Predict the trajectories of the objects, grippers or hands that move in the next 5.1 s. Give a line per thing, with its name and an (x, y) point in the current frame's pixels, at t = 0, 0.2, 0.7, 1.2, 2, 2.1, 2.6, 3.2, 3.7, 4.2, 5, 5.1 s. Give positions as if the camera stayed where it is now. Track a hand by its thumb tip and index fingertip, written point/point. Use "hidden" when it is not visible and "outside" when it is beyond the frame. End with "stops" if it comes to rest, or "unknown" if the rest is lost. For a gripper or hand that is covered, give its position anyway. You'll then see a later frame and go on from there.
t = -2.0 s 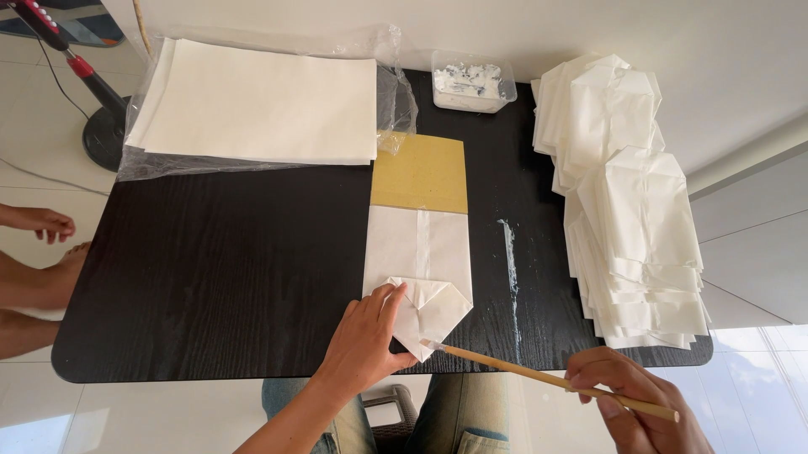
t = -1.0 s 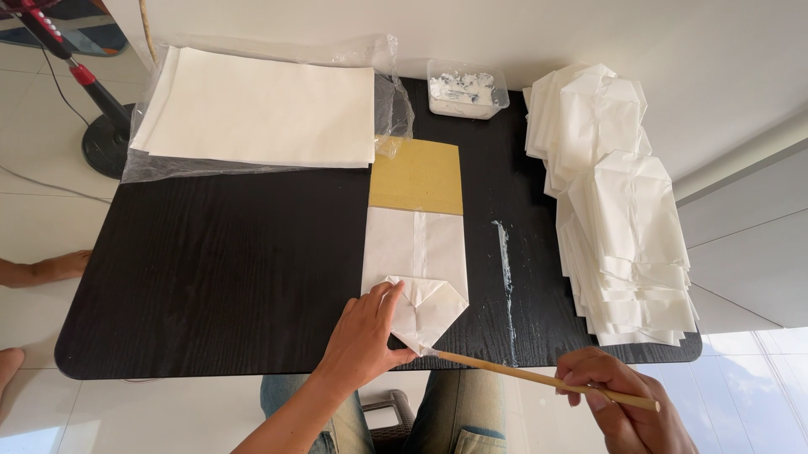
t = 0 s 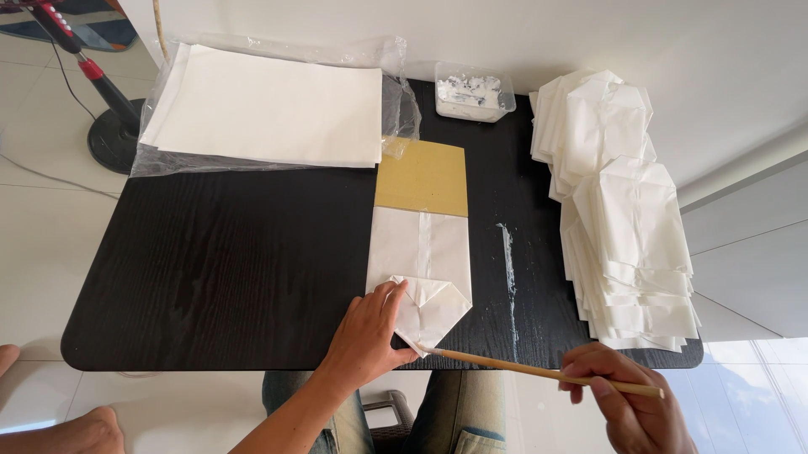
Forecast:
wooden glue brush: (540, 372) (564, 378) (538, 366) (611, 283) (504, 109) (502, 114) stops
white folded paper bag: (419, 275) (418, 275) (419, 273) (419, 272) (420, 257) (419, 257) (419, 262) (411, 268) (409, 299) (411, 301) (403, 302) (402, 301)
yellow cardboard template: (422, 183) (422, 183) (422, 183) (422, 183) (422, 183) (422, 183) (422, 183) (422, 183) (417, 205) (427, 205) (410, 208) (408, 207)
left hand: (417, 355)/(405, 285) (417, 355)/(405, 285) (417, 355)/(404, 285) (417, 349)/(405, 279) (425, 320)/(405, 252) (425, 311)/(404, 247) (417, 299)/(407, 283) (406, 314)/(402, 309) (399, 389)/(404, 341) (382, 360)/(402, 333) (399, 398)/(416, 356) (399, 400)/(415, 359)
right hand: (593, 375)/(563, 382) (627, 384)/(595, 386) (589, 366)/(562, 374) (692, 314)/(669, 300) (525, 105)/(511, 110) (510, 116)/(502, 129) (440, 311)/(447, 264) (419, 328)/(423, 305) (389, 418)/(418, 348) (401, 398)/(416, 353) (410, 181)/(429, 162) (406, 172)/(427, 166)

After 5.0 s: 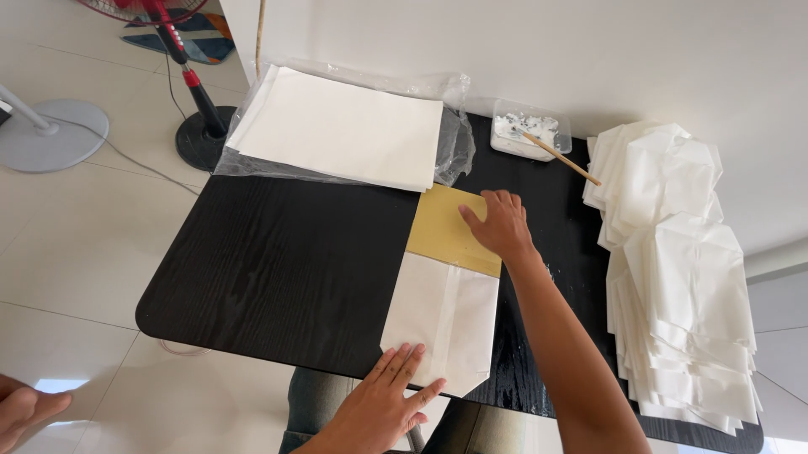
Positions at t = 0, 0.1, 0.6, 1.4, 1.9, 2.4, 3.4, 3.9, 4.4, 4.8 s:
white folded paper bag: (441, 323) (440, 322) (443, 328) (433, 389) (437, 399) (431, 396) (429, 406) (402, 403) (374, 399) (524, 398)
yellow cardboard template: (456, 233) (454, 233) (464, 251) (446, 310) (449, 318) (445, 316) (448, 308) (443, 303) (444, 294) (444, 294)
left hand: (425, 418)/(447, 379) (424, 420)/(446, 382) (423, 428)/(443, 392) (442, 392)/(448, 416) (451, 406)/(421, 437) (441, 401)/(425, 436) (413, 435)/outside unknown
right hand: (462, 208)/(483, 192) (459, 199)/(480, 195) (503, 252)/(510, 251) (443, 242)/(461, 244) (446, 236)/(463, 253) (447, 234)/(465, 254) (446, 229)/(467, 247) (449, 226)/(464, 240) (498, 352)/(444, 327) (596, 413)/(593, 411)

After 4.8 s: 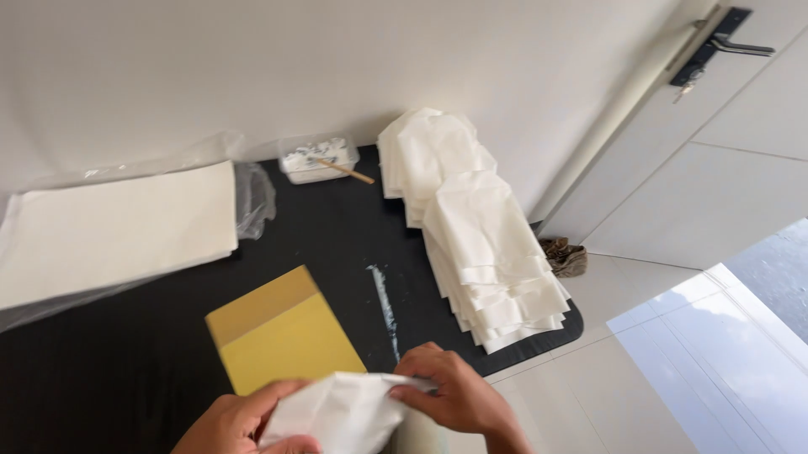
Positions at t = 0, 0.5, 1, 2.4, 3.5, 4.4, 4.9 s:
white folded paper bag: (338, 411) (492, 221) (486, 221) (469, 221) stops
yellow cardboard template: (280, 340) (280, 340) (283, 340) (278, 368) (278, 368) (278, 368) (287, 371)
white paper sheet: (124, 230) (124, 230) (124, 230) (124, 230) (179, 342) (141, 431) (146, 432)
left hand: (316, 450)/(312, 391) (337, 362)/(322, 322) (289, 418)/(276, 346) (162, 418)/(139, 399) outside outside outside
right hand: (391, 390)/(396, 388) (538, 226)/(548, 220) (511, 240)/(526, 219) (326, 253)/(321, 237) (264, 411)/(251, 405) (317, 430)/(325, 386) (344, 402)/(341, 400)

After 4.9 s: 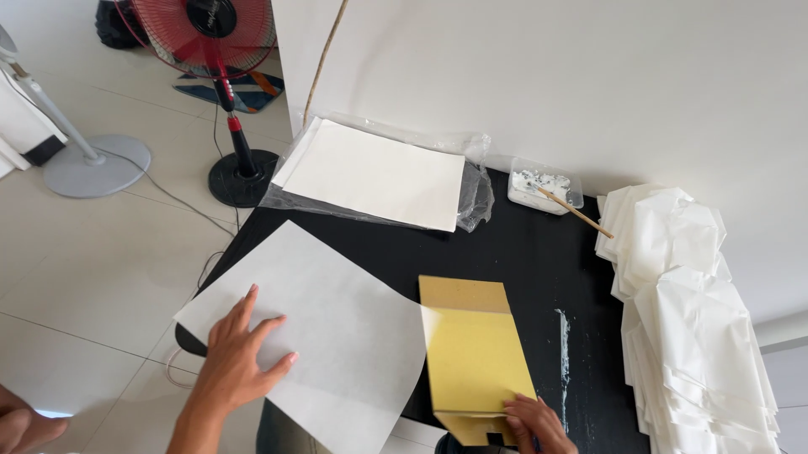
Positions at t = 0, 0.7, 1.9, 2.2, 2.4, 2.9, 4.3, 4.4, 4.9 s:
yellow cardboard template: (475, 357) (440, 315) (437, 296) (441, 286) stops
white paper sheet: (316, 330) (370, 329) (365, 320) (367, 320) (370, 323) (369, 325) stops
left hand: (292, 358)/(286, 322) (374, 365)/(376, 338) (390, 371)/(380, 330) (391, 360)/(381, 326) (392, 362)/(382, 322) stops
right hand: (512, 416)/(506, 412) (451, 380)/(451, 372) (515, 311)/(521, 279) (468, 346)/(483, 321) (450, 353)/(480, 325) (457, 353)/(477, 324) (453, 344)/(481, 316) stops

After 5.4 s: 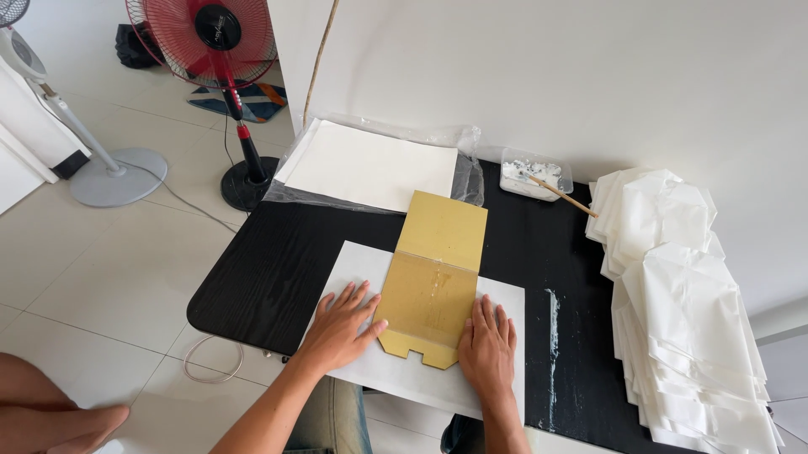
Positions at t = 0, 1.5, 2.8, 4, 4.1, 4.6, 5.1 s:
white paper sheet: (369, 315) (381, 304) (364, 320) (389, 321) (396, 323) (419, 329) (417, 326)
left hand: (383, 322)/(378, 296) (392, 300)/(390, 267) (367, 268)/(340, 280) (412, 272)/(399, 286) (424, 276)/(417, 291) (419, 313)/(417, 276) (415, 352)/(422, 277)

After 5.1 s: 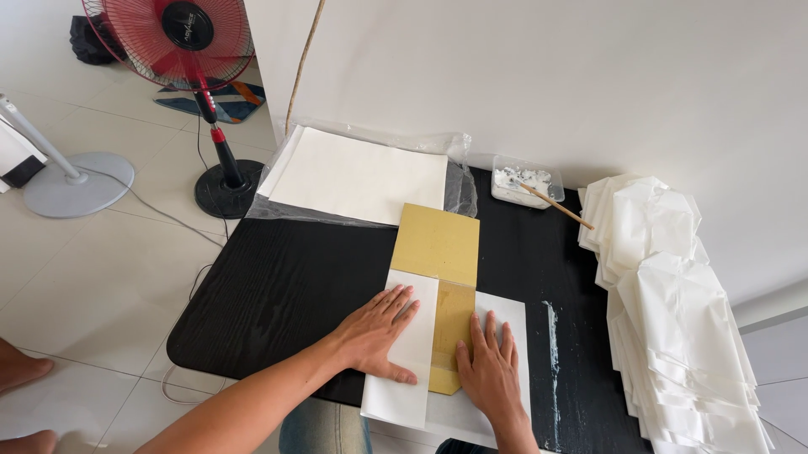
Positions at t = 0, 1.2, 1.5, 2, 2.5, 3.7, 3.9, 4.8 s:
yellow cardboard template: (444, 275) (443, 255) (442, 257) (440, 261) (446, 272) (441, 258) stops
left hand: (416, 382)/(419, 300) (383, 449)/(394, 390) outside/(390, 420) (428, 342)/(419, 296) (434, 357)/(424, 301) (419, 376)/(409, 329) (420, 378)/(414, 333) outside/(407, 397)
right hand: (461, 343)/(476, 316) (432, 278)/(448, 294) (432, 277)/(447, 293) (434, 281)/(444, 296) (467, 315)/(486, 289) (423, 281)/(439, 285) stops

